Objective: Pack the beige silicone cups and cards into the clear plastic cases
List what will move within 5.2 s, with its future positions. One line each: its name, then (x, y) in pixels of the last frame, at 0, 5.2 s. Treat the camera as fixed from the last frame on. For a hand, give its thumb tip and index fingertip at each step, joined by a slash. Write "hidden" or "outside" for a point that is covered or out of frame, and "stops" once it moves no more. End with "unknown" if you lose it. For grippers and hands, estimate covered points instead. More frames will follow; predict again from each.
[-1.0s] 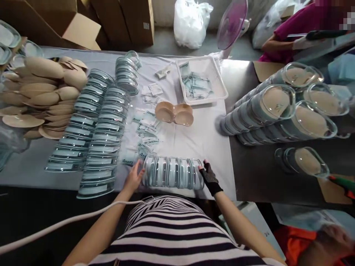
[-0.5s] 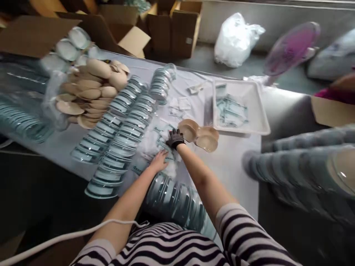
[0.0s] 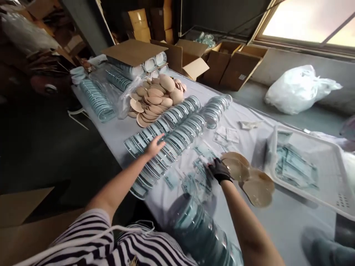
left hand: (164, 142)/(164, 135) outside/(275, 256)
right hand: (209, 162)/(212, 158) outside/(279, 251)

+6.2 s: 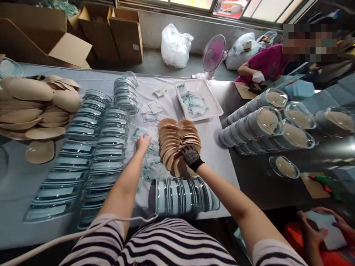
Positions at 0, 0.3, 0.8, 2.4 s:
clear bag with printed card: (140, 135) (139, 135) (181, 182) (190, 216)
left hand: (151, 140)/(149, 138) (149, 136)/(148, 135) (180, 181)/(177, 182) (185, 183)/(195, 176)
right hand: (180, 152)/(178, 150) (184, 160)/(184, 150) (187, 175)/(181, 172) (193, 230)/(195, 200)

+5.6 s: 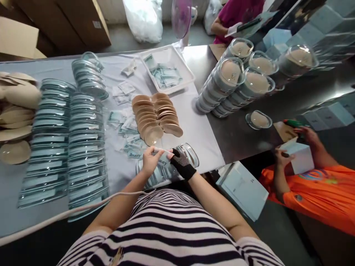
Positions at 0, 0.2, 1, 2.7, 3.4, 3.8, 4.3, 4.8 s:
clear bag with printed card: (161, 157) (179, 149) (174, 137) hidden hidden hidden hidden hidden
pair of beige silicone cups: (172, 129) (174, 128) (167, 152) (185, 162) hidden hidden hidden hidden
clear bag with printed card: hidden hidden hidden hidden (127, 141) (149, 145) (165, 156) (183, 147)
left hand: (161, 147)/(159, 151) (172, 127)/(171, 123) (167, 142)/(175, 137) (184, 179)/(183, 174) (129, 136)/(128, 137) (143, 148)/(142, 146) (163, 155)/(161, 157) (176, 127)/(177, 126)
right hand: (169, 153)/(166, 155) (185, 147)/(184, 148) (183, 130)/(181, 130) (182, 171)/(182, 169) (186, 168)/(184, 170) (163, 158)/(170, 140) (168, 154)/(168, 155) (188, 148)/(186, 150)

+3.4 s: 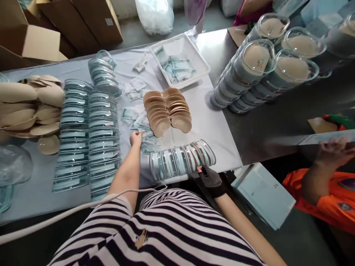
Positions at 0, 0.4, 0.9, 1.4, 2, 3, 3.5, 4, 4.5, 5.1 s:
row of clear plastic cases: (182, 159) (182, 159) (182, 159) (182, 159) (182, 159) (182, 159) (191, 160) stops
clear bag with printed card: (140, 137) (161, 143) (177, 155) (196, 146) (198, 133) (201, 168) hidden hidden hidden hidden
pair of beige silicone cups: (181, 124) (181, 124) (181, 124) (185, 123) (194, 141) (203, 167) (195, 171) hidden hidden hidden
clear bag with printed card: hidden hidden hidden hidden hidden hidden hidden hidden (146, 141) (139, 142)
left hand: (142, 133)/(140, 134) (155, 147)/(154, 143) (175, 155)/(173, 156) (188, 125)/(190, 124) (199, 137)/(198, 127) (187, 165)/(185, 163) (190, 172)/(189, 166) (192, 180)/(191, 171) (149, 133)/(147, 135) (135, 139)/(138, 142)
right hand: (199, 168)/(196, 169) (175, 158)/(183, 139) (180, 153)/(180, 154) (202, 148)/(200, 150) (196, 132)/(195, 118) (212, 173)/(208, 167) (198, 177)/(202, 170) (192, 174)/(192, 172) (189, 176)/(191, 179) (174, 164)/(173, 168)

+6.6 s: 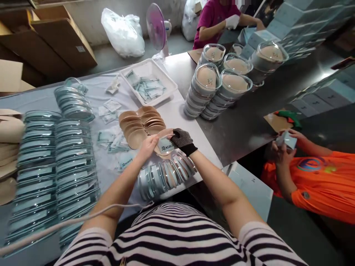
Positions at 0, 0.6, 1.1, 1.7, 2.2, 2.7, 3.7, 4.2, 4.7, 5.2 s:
row of clear plastic cases: (166, 176) (166, 176) (166, 176) (175, 171) (175, 171) (176, 173) (178, 171) stops
clear bag with printed card: (166, 146) (150, 177) (168, 175) hidden hidden hidden hidden hidden hidden hidden
pair of beige silicone cups: (165, 143) (153, 177) (171, 172) (172, 179) (173, 185) hidden hidden hidden hidden hidden
clear bag with printed card: hidden hidden hidden hidden hidden hidden hidden (121, 166) (154, 172) (162, 167)
left hand: (161, 138)/(163, 137) (134, 164)/(156, 157) (155, 175)/(161, 173) (170, 188)/(169, 180) (171, 193)/(167, 186) (172, 193)/(169, 188) (172, 186)/(174, 166) (119, 166)/(122, 158) (142, 171)/(146, 158) (161, 160)/(157, 164)
right hand: (168, 138)/(168, 136) (152, 179)/(149, 166) (176, 178)/(175, 170) unknown

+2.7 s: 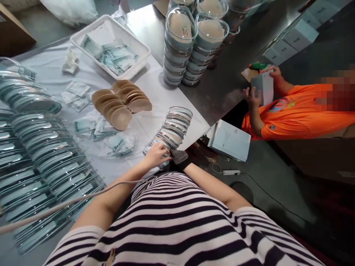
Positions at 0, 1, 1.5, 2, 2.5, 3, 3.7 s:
clear bag with printed card: hidden hidden (113, 148) (148, 141) (155, 134) (159, 119) (148, 114)
pair of beige silicone cups: hidden (139, 104) (139, 104) (139, 104) (139, 104) (141, 102) (149, 130)
left hand: (170, 156)/(167, 153) (168, 151)/(167, 133) (111, 148)/(111, 141) (135, 142)/(136, 131) (151, 127)/(149, 132) (142, 102)/(143, 102) (126, 116)/(150, 110)
right hand: (166, 153)/(167, 151) (173, 145)/(176, 147) (191, 127)/(192, 142) (148, 129)/(148, 129) (157, 125)/(152, 126) (165, 115)/(165, 116) (147, 102)/(144, 97)

